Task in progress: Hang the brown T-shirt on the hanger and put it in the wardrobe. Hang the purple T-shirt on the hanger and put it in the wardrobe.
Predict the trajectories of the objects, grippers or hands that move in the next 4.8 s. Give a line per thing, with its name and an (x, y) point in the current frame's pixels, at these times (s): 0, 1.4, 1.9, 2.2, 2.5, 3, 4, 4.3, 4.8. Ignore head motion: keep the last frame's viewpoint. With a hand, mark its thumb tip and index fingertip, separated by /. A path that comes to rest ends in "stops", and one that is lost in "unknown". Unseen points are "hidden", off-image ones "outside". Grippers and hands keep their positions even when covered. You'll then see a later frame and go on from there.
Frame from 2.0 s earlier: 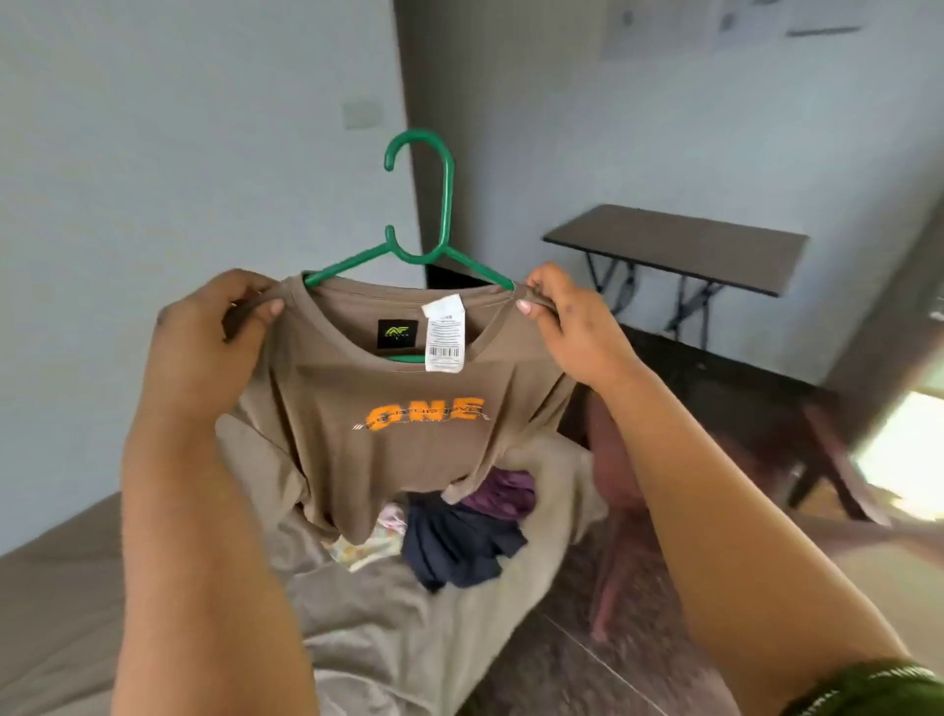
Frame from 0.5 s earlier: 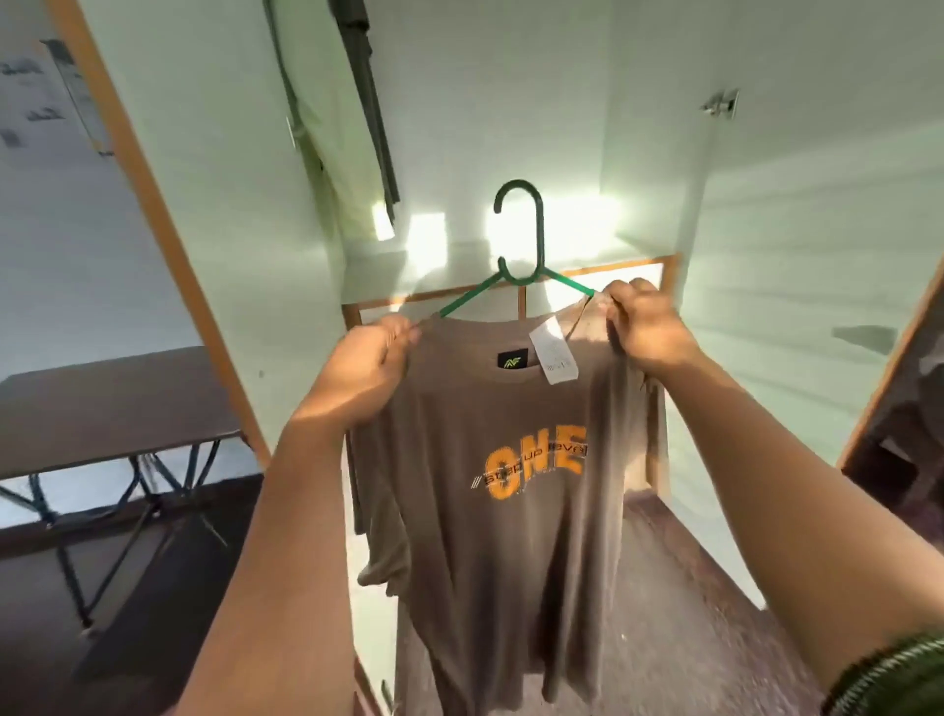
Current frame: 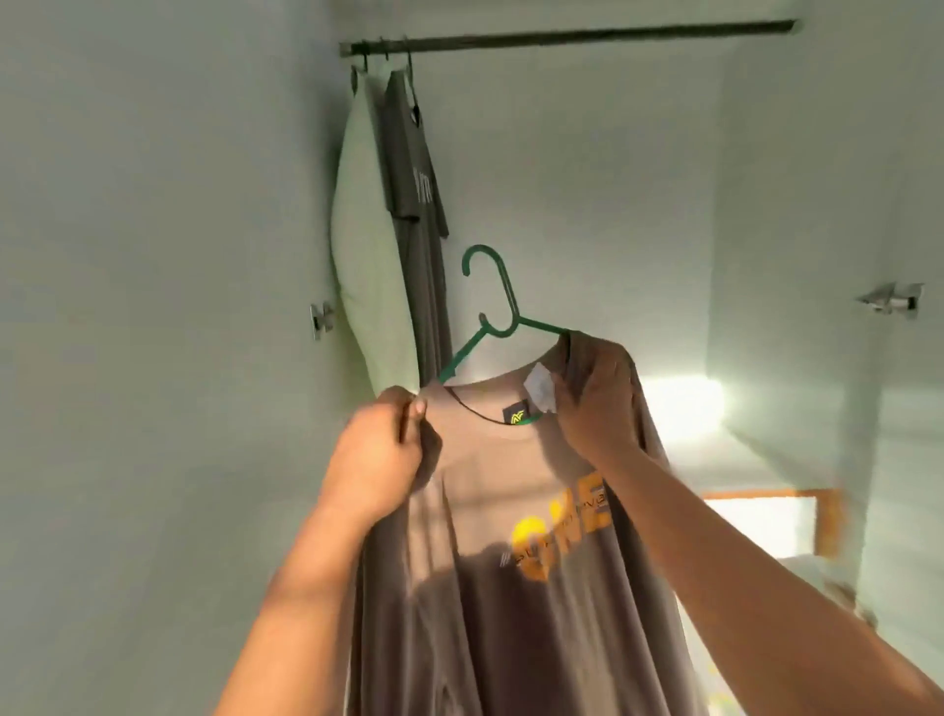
brown T-shirt with orange print: (531, 568) (437, 206) (412, 207) (415, 216) (432, 234) (465, 247) hidden hidden hidden
green plastic hanger: (501, 328) (451, 114) (432, 105) (434, 112) (448, 124) (474, 131) hidden hidden hidden
left hand: (415, 398)/(412, 425) (427, 83)/(426, 84) (403, 71)/(403, 67) (407, 88)/(414, 84) (418, 127)/(406, 91) (369, 202)/(352, 157) unknown
right hand: (555, 380)/(590, 363) (462, 140)/(457, 133) (428, 137)/(422, 126) (435, 146)/(433, 129) (430, 147)/(434, 135) (385, 209)/(390, 194) unknown

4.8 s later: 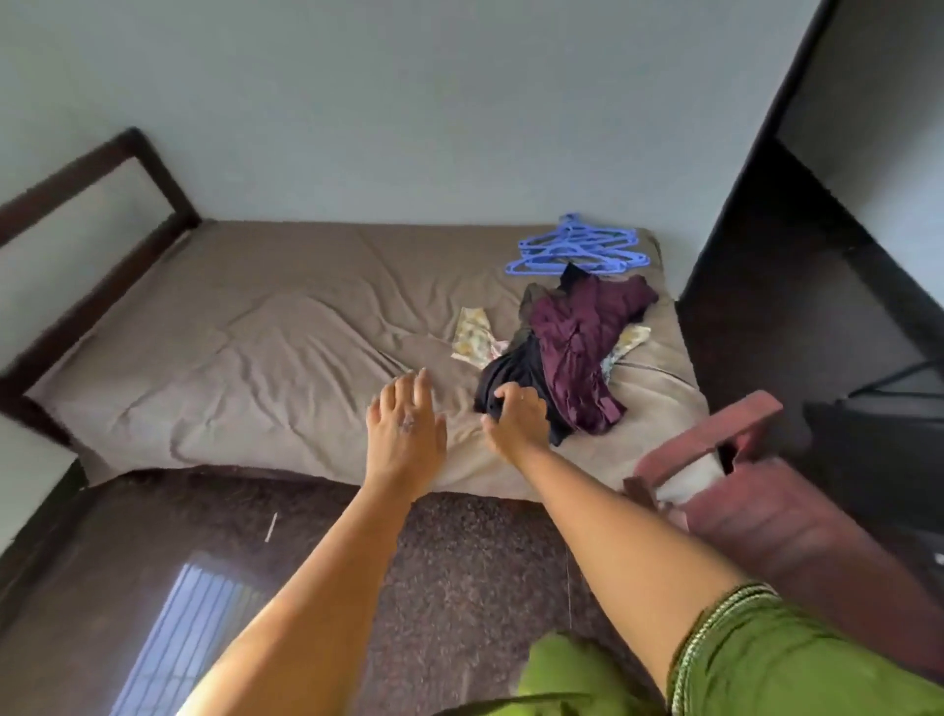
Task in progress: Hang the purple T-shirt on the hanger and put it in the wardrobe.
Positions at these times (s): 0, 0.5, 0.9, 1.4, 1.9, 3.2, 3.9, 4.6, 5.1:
purple T-shirt with tree print: (581, 340) (581, 340) (578, 334) (556, 274) (441, 231) (469, 312) (461, 241) (410, 187) (377, 218)
blue plastic hanger: (575, 258) (575, 258) (575, 258) (575, 258) (575, 258) (565, 257) (489, 134) (461, 90) outside
left hand: (441, 424)/(421, 377) (519, 333)/(514, 306) (536, 318)/(532, 296) (517, 256)/(516, 263) (452, 121)/(453, 108) (464, 233)/(467, 239) (464, 112)/(466, 120) (395, 31)/(395, 23) (348, 51)/(335, 74)
right hand: (491, 411)/(499, 395) (566, 378)/(568, 365) (560, 376)/(557, 374) (495, 272)/(492, 266) (471, 126)/(468, 129) (522, 273)/(522, 270) (456, 124)/(451, 124) (472, 96)/(469, 100) outside/(438, 16)

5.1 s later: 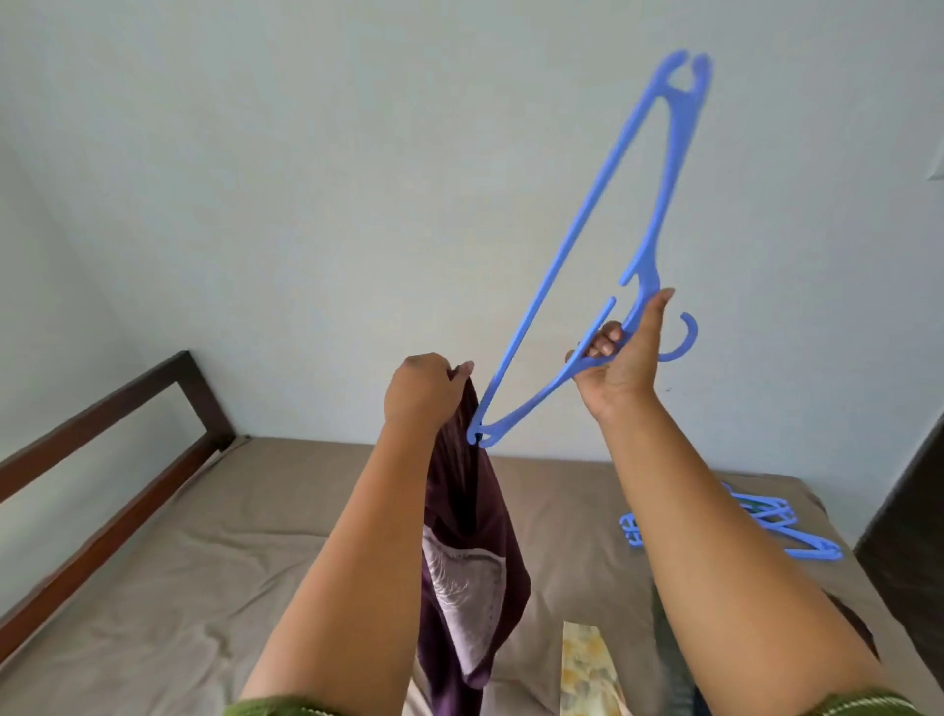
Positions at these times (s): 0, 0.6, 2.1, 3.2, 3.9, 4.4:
purple T-shirt with tree print: (469, 554) (451, 489) (493, 510) (472, 512) (493, 515) (501, 460)
blue plastic hanger: (637, 288) (533, 392) (547, 376) (535, 365) (485, 348) (460, 320)
left hand: (461, 361)/(438, 395) (432, 384)/(427, 403) (478, 419)/(432, 395) (409, 376)/(386, 369) (401, 369)/(398, 381) (419, 356)/(401, 370)
right hand: (669, 289)/(621, 339) (561, 374)/(564, 413) (527, 358)/(563, 398) (506, 343)/(548, 385) (561, 390)/(559, 377) (556, 338)/(553, 343)

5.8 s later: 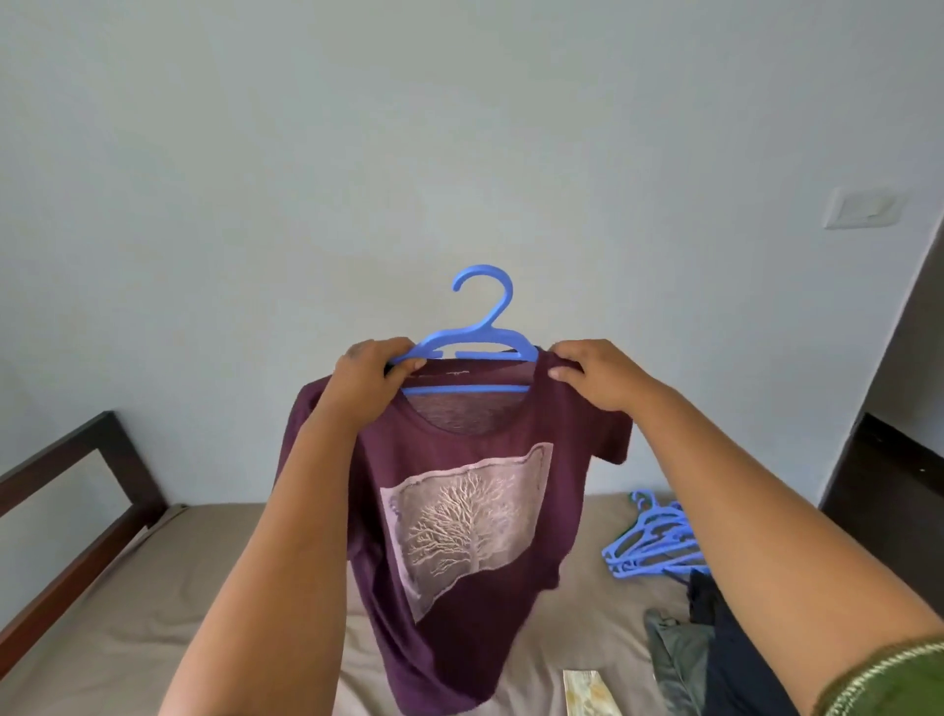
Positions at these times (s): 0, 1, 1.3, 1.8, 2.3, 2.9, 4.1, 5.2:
purple T-shirt with tree print: (465, 517) (503, 524) (526, 527) (649, 648) outside hidden hidden hidden
blue plastic hanger: (476, 338) (522, 323) (553, 338) (774, 470) hidden hidden hidden hidden
left hand: (416, 359)/(405, 372) (427, 393)/(413, 349) (446, 374)/(435, 376) (604, 458)/(554, 451) unknown
right hand: (553, 370)/(546, 361) (598, 357)/(600, 353) (641, 375)/(661, 384) (917, 587)/(940, 604) unknown

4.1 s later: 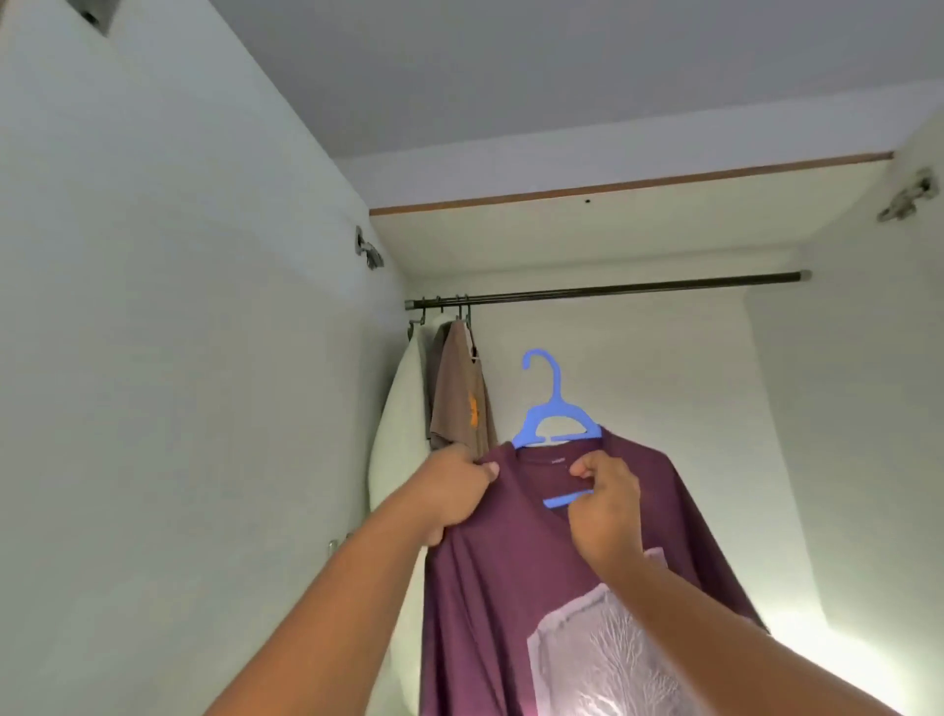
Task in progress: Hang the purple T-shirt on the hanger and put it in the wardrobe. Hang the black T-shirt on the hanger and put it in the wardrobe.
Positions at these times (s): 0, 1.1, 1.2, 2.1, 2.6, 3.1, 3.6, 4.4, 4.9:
purple T-shirt with tree print: (575, 605) (484, 428) (483, 420) (470, 443) (501, 460) hidden hidden hidden hidden
blue plastic hanger: (556, 412) (505, 354) (503, 349) (489, 350) (510, 367) hidden hidden hidden hidden
left hand: (494, 465)/(493, 478) (486, 338)/(485, 339) (485, 327)/(482, 328) (459, 361)/(451, 326) (431, 392)/(432, 357) outside/(152, 686) unknown
right hand: (595, 514)/(571, 480) (506, 367)/(505, 366) (503, 360)/(501, 358) (478, 374)/(482, 365) (443, 392)/(446, 376) outside unknown

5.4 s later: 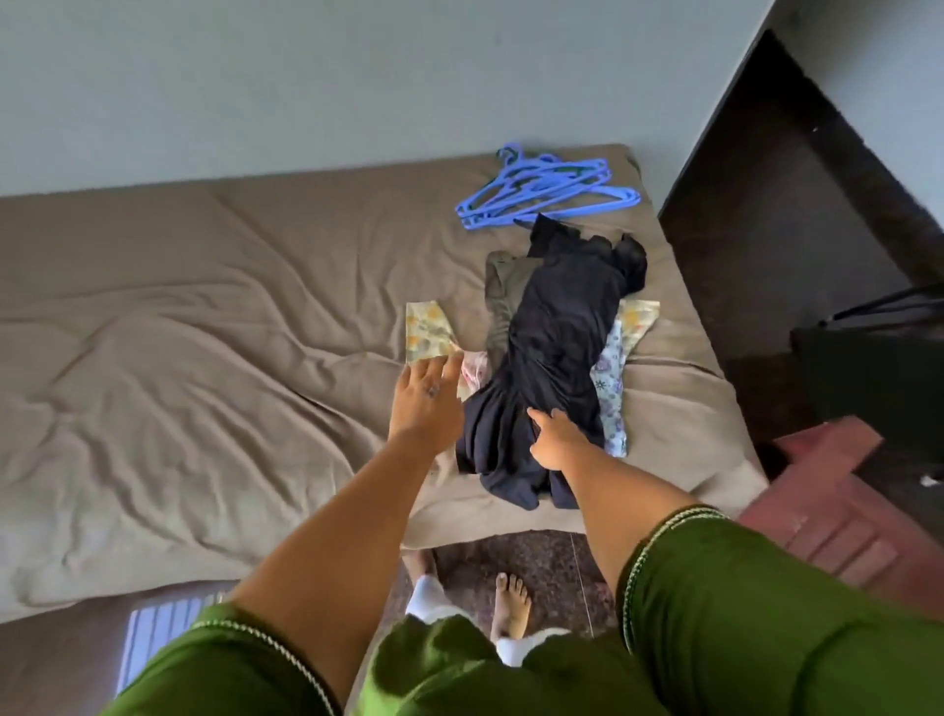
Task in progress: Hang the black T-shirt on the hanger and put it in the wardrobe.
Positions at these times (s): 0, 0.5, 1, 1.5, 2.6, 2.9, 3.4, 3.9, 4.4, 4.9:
black T-shirt with white lettering: (553, 354) (547, 350) (471, 152) (319, 144) (420, 283) (417, 300) (420, 291) (408, 250) (340, 181) (307, 210)
blue plastic hanger: (528, 176) (528, 176) (528, 176) (528, 176) (528, 176) (519, 167) (522, 156) (470, 71) outside outside
left hand: (458, 395)/(456, 347) (482, 376)/(479, 331) (384, 125)/(396, 125) outside (398, 160)/(398, 188) (391, 198)/(388, 216) (390, 194)/(396, 207) (398, 74)/(400, 100) outside outside
right hand: (547, 445)/(529, 408) (528, 372)/(536, 380) outside outside (487, 204)/(489, 208) (477, 204)/(478, 201) (498, 192)/(494, 193) (408, 111)/(403, 114) outside outside

